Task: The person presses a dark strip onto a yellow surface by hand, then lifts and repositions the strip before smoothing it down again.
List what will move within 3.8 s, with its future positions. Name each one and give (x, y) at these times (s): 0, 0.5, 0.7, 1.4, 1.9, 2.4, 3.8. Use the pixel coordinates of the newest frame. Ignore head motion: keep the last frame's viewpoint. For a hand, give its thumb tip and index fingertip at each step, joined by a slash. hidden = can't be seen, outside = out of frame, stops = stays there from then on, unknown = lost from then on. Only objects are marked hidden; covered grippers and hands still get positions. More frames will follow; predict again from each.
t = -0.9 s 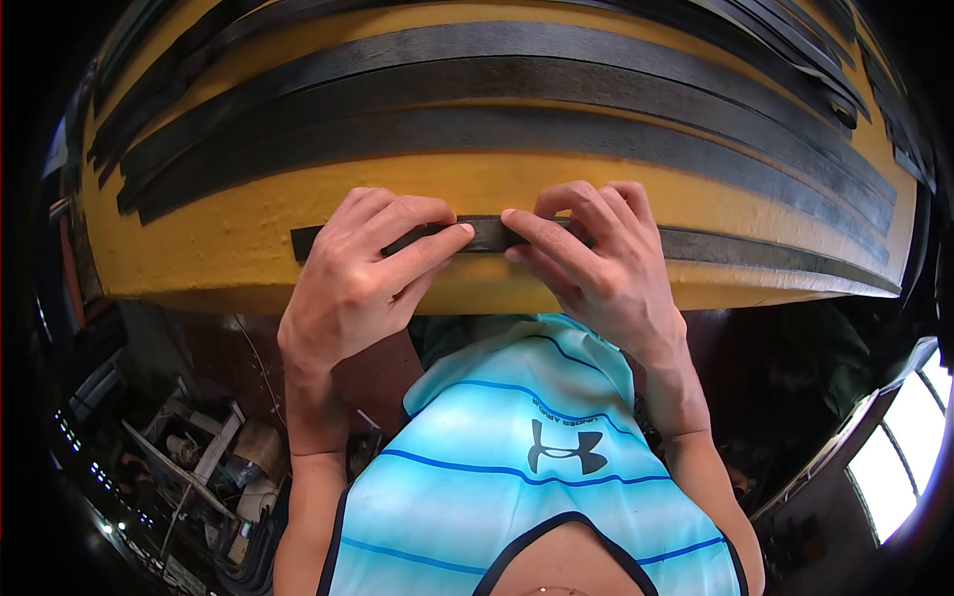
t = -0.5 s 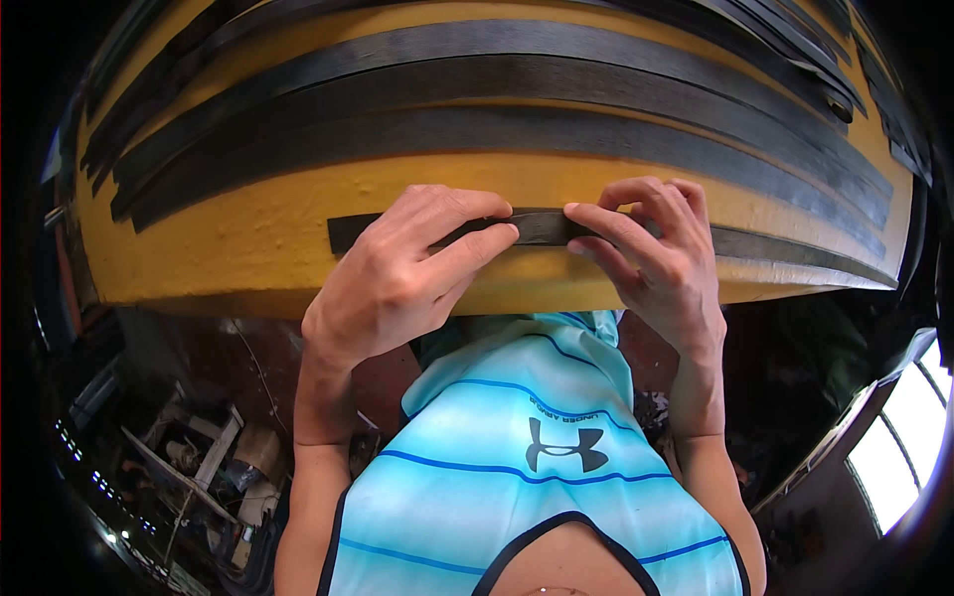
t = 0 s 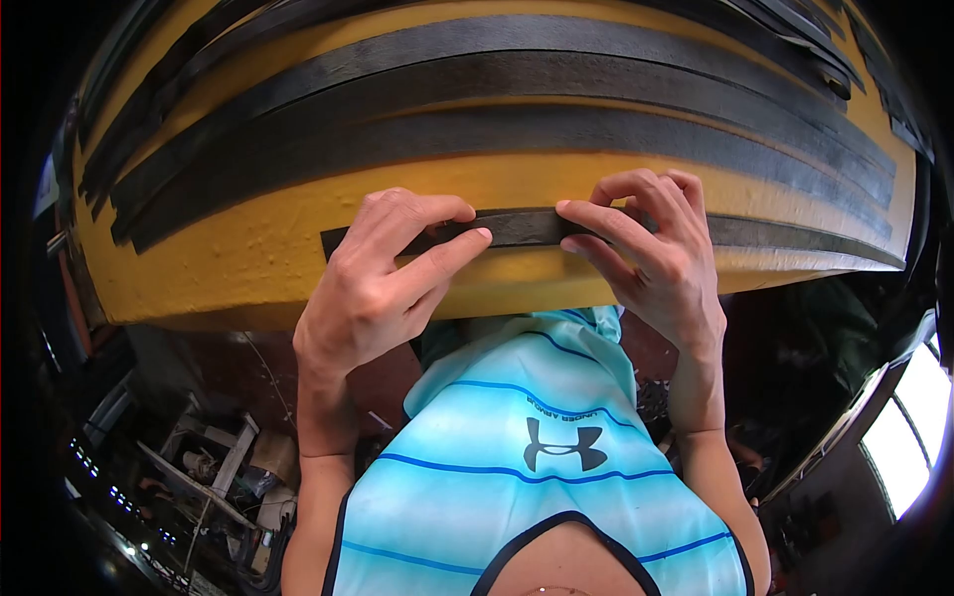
long dark rubber strip: (599, 226) (597, 226) (596, 225) (589, 226) (584, 225) (567, 223) (463, 224)
left hand: (435, 258)/(481, 236) (437, 257)/(481, 233) (448, 262)/(480, 232) (427, 260)/(463, 234) (426, 263)/(461, 229) (399, 264)/(414, 219) (179, 297)/(175, 280)
right hand: (573, 245)/(565, 211) (546, 250)/(537, 214) (519, 254)/(512, 218) (510, 250)/(503, 220) (494, 248)/(484, 220) (485, 248)/(481, 222) (531, 268)/(512, 246)

